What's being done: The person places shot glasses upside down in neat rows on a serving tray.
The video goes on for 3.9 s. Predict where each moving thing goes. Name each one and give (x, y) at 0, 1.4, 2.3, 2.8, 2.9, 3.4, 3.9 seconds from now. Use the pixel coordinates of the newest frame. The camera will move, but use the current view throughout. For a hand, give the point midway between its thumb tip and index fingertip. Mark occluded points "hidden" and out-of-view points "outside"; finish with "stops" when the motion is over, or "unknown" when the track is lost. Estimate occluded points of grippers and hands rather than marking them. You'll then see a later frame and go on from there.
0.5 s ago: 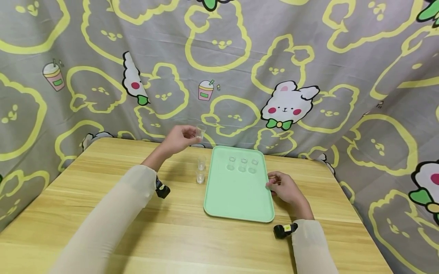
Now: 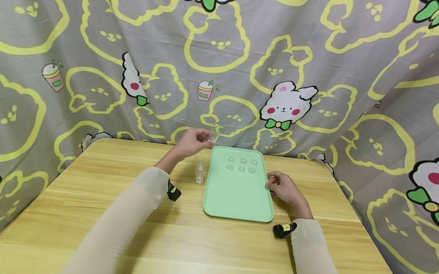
clear shot glass: (213, 139) (242, 151) (251, 162) (254, 172) stops
left hand: (214, 140) (244, 153) (254, 161) (258, 171) stops

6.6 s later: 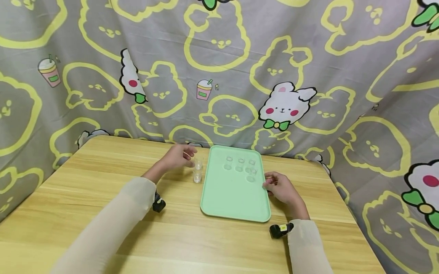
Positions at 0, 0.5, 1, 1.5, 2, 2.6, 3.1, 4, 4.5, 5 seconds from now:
clear shot glass: (198, 164) (198, 164) (198, 163) (198, 163) (197, 159) (195, 147) (199, 142) (220, 145) (231, 147) (237, 153)
left hand: (195, 159) (197, 164) (199, 166) (200, 166) (199, 162) (196, 151) (202, 145) (220, 148) (231, 153) (237, 157)

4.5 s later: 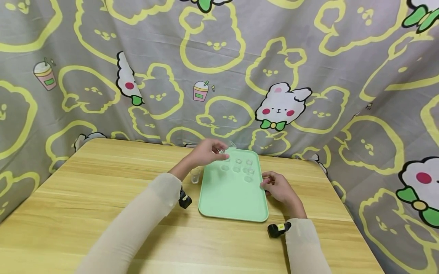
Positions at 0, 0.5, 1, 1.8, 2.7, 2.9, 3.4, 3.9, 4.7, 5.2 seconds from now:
clear shot glass: (228, 148) (234, 153) (235, 157) (237, 165) (238, 173) stops
left hand: (228, 154) (234, 158) (238, 158) (240, 165) (242, 172) (242, 173) (241, 172) (242, 172) (229, 163) (211, 163)

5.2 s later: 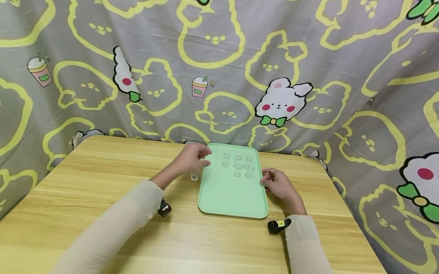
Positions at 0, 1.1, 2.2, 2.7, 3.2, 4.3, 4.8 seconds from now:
clear shot glass: (194, 175) (194, 173) (193, 169) (194, 158) (199, 153) (212, 158) (220, 163)
left hand: (211, 160) (197, 170) (195, 171) (196, 161) (201, 155) (214, 158) (222, 161)

